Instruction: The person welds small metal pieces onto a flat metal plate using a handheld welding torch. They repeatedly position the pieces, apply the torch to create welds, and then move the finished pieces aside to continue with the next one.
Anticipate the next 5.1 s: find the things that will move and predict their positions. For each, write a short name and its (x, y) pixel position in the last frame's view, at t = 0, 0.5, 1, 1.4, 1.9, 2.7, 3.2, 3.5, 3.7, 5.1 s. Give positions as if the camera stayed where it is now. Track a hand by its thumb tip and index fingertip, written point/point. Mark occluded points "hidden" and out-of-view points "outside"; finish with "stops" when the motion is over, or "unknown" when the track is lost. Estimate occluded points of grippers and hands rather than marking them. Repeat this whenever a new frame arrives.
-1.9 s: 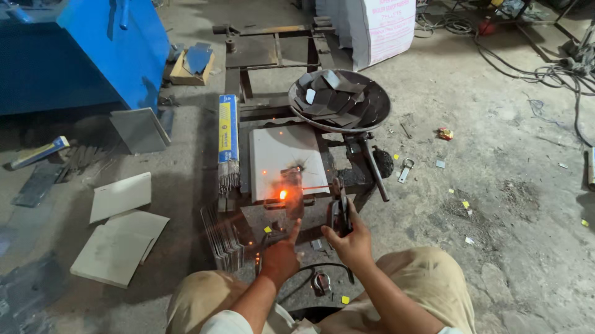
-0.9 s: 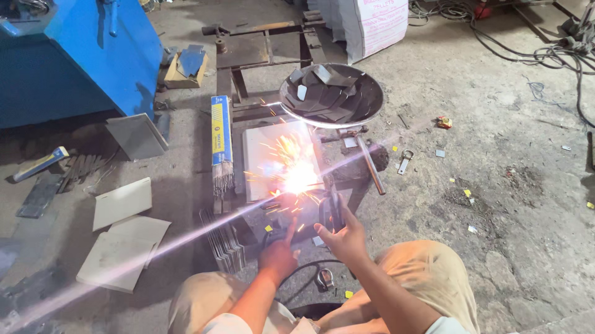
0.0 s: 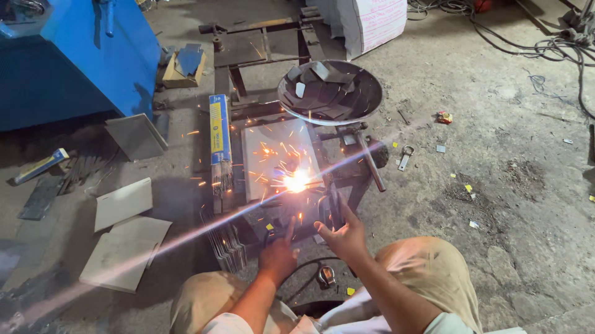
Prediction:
black welding electrode holder: (332, 208) (331, 208) (331, 207) (331, 208) (332, 208) (322, 211) (314, 193) (316, 192) (320, 197) (315, 192)
left hand: (299, 251)/(291, 213) (297, 252)/(289, 215) (300, 253)/(289, 217) (299, 253)/(290, 216) (304, 249)/(290, 215) (338, 243)/(330, 230) (357, 242)/(352, 231) (360, 241)/(355, 231) (360, 239)/(356, 230) (353, 238)/(350, 232)
right hand: (317, 224)/(330, 194) (317, 227)/(330, 195) (318, 226)/(332, 195) (317, 227)/(328, 198) (319, 228)/(327, 209) (336, 227)/(332, 206) (328, 214)/(321, 192) stops

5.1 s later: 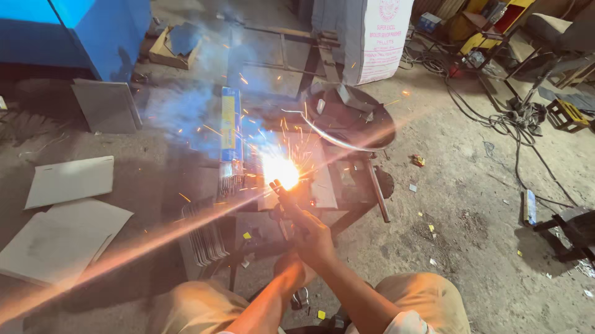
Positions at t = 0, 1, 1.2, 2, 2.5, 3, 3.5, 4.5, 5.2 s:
black welding electrode holder: (288, 206) (290, 208) (290, 208) (289, 220) (288, 222) (288, 220) (286, 219) (287, 220) (358, 189)
left hand: (312, 257)/(309, 251) (313, 255)/(310, 247) (315, 257)/(311, 247) (318, 297)/(316, 283) (320, 296)/(319, 284) (320, 294)/(317, 280) (320, 290)/(321, 280) (317, 285)/(314, 269) (312, 277)/(297, 232)
right hand: (297, 227)/(291, 204) (295, 227)/(293, 204) (295, 227)/(294, 203) (298, 239)/(297, 219) (296, 238)/(292, 229) (297, 239)/(294, 218) (295, 240)/(294, 218) (296, 239)/(295, 216) (354, 198)/(357, 183)

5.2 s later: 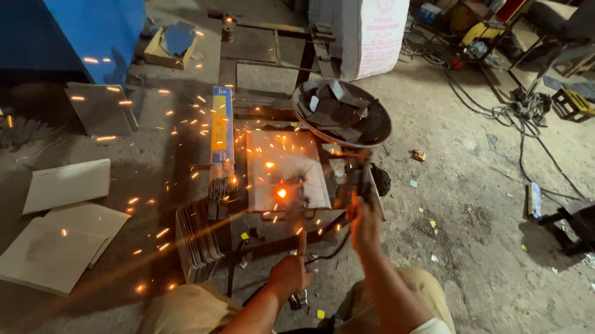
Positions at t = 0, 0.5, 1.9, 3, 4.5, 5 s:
black welding electrode holder: (359, 186) (343, 187) (318, 208) (306, 207) (304, 210) (307, 198)
left hand: (314, 275)/(299, 230) (300, 274)/(284, 235) (276, 259)/(263, 228) (271, 281)/(261, 262) (269, 281)/(260, 262) (260, 242)/(258, 243)
right hand: (354, 194)/(357, 180) (328, 203)/(355, 182) (308, 224)/(310, 199) (298, 229)/(314, 203) (295, 232)/(308, 202) (300, 211)/(311, 190)

